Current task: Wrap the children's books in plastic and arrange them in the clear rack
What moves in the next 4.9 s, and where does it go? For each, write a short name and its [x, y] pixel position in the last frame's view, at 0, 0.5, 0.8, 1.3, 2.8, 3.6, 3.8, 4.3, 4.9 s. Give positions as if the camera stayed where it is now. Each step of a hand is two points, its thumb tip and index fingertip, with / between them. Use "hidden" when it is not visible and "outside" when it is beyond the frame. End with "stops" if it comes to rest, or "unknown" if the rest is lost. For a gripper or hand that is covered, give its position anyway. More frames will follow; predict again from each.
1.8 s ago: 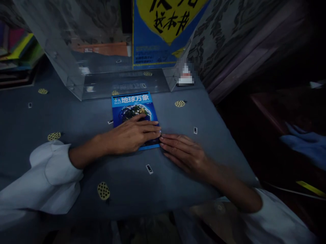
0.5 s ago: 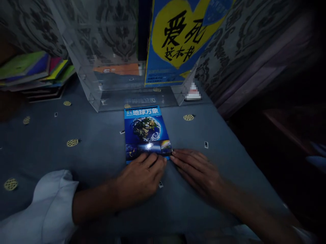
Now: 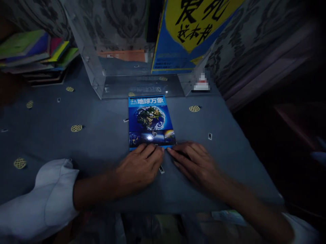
blue book with Earth cover: [150, 121] [149, 121] [148, 122] [147, 121] [151, 121] [153, 122] [155, 123] [153, 114] [149, 121]
left hand: [158, 162]/[163, 152] [146, 167]/[151, 154] [135, 167]/[142, 154] [131, 166]/[138, 156] [134, 135]/[137, 124] [135, 107]/[131, 100] [142, 105]/[141, 105] [127, 118]/[145, 115] [124, 126]/[142, 119]
right hand: [175, 160]/[166, 150] [170, 160]/[159, 149] [168, 159]/[157, 150] [150, 155]/[135, 147] [132, 111]/[126, 103] [162, 117]/[158, 108] [165, 114]/[166, 97] [176, 110]/[164, 106] [171, 116]/[158, 114]

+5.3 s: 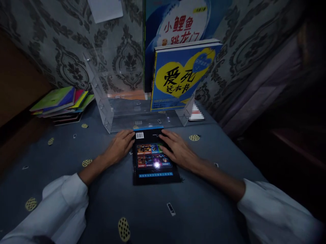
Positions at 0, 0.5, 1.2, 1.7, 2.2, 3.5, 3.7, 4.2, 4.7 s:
left hand: [133, 139]/[138, 134] [139, 140]/[141, 134] [160, 137]/[165, 134] [164, 139]/[168, 133] [166, 146]/[170, 141] [167, 192]/[174, 185] [160, 194]/[167, 186] [131, 198]/[144, 190] [130, 173]/[139, 162]
right hand: [160, 145]/[156, 137] [160, 145]/[157, 135] [163, 140]/[159, 130] [167, 153]/[163, 139] [170, 159]/[165, 147] [185, 193]/[173, 180] [185, 193]/[173, 180] [184, 193]/[171, 179] [180, 192]/[169, 174]

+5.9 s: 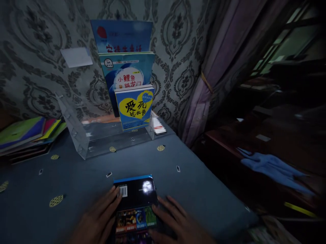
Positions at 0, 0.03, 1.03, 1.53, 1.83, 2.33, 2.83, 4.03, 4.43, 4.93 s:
blue book with Earth cover: [135, 216] [135, 217] [128, 153] [126, 159] [125, 164] [125, 149] [137, 105] [140, 116] [141, 118] [139, 122]
left hand: [112, 215]/[123, 194] [111, 215]/[122, 195] [114, 164]/[118, 160] [116, 168]/[116, 159] [118, 171]/[117, 164] [121, 159]/[117, 155] [127, 119]/[125, 112] [128, 129]/[127, 124] [128, 130]/[126, 128] [126, 130]/[121, 131]
right hand: outside/[145, 233] outside/[145, 231] [145, 148]/[139, 152] [147, 157]/[138, 150] [146, 161]/[141, 145] [147, 149]/[140, 136] [154, 107]/[151, 112] [152, 118]/[151, 121] [153, 119]/[151, 119] [152, 118]/[150, 115]

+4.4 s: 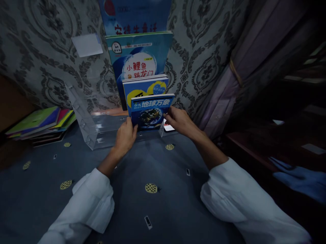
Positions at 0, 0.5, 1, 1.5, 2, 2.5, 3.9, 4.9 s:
blue book with Earth cover: [151, 113] [147, 117] [146, 119] [147, 118] [146, 118] [146, 117] [148, 123] [150, 124]
left hand: [135, 125]/[133, 123] [134, 124]/[128, 126] [132, 122]/[126, 121] [130, 121]/[126, 119] [130, 122]/[126, 118] [130, 122]/[126, 119] [136, 123]/[128, 106] [76, 102]/[78, 99]
right hand: [164, 115]/[161, 114] [163, 113]/[161, 110] [163, 111]/[159, 110] [163, 111]/[159, 113] [163, 111]/[159, 114] [164, 111]/[160, 115] [168, 115]/[163, 115] [166, 116]/[166, 105]

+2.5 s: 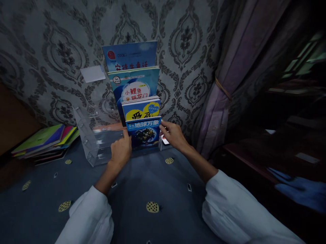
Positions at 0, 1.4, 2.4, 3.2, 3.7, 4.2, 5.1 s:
blue book with Earth cover: [144, 133] [146, 138] [150, 139] stops
lime green book: [38, 138] [38, 138] [38, 138] [42, 134] [45, 137] [43, 143] [62, 182]
left hand: [129, 137]/[125, 135] [135, 138]/[127, 124] [81, 122]/[83, 119] [48, 142]/[42, 139] [46, 142]/[46, 140] [43, 153]/[52, 142] [63, 167]/[61, 161]
right hand: [159, 126]/[156, 130] [163, 130]/[159, 131] [160, 132]/[161, 122] unknown

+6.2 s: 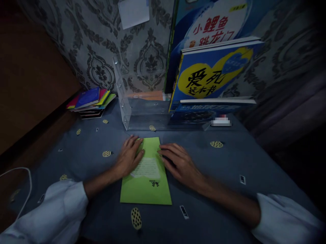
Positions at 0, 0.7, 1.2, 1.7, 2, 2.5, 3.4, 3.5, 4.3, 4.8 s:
lime green book: [145, 169] [167, 171] [182, 172] [187, 172] [186, 172] [187, 173] stops
left hand: [142, 150]/[143, 140] [145, 143]/[151, 140] [155, 146]/[162, 140] [156, 145]/[166, 142] [157, 145]/[167, 143] [158, 146]/[170, 142] [174, 147]/[189, 147] [177, 147]/[191, 147] [182, 149]/[196, 145] [194, 157]/[200, 145]
right hand: [162, 157]/[156, 154] [176, 154]/[169, 146] [187, 151]/[178, 143] [191, 151]/[183, 143] [192, 151]/[185, 143] [186, 155]/[179, 143] [189, 154]/[183, 142] [192, 154]/[186, 142] [201, 155]/[191, 142] [205, 160]/[196, 148]

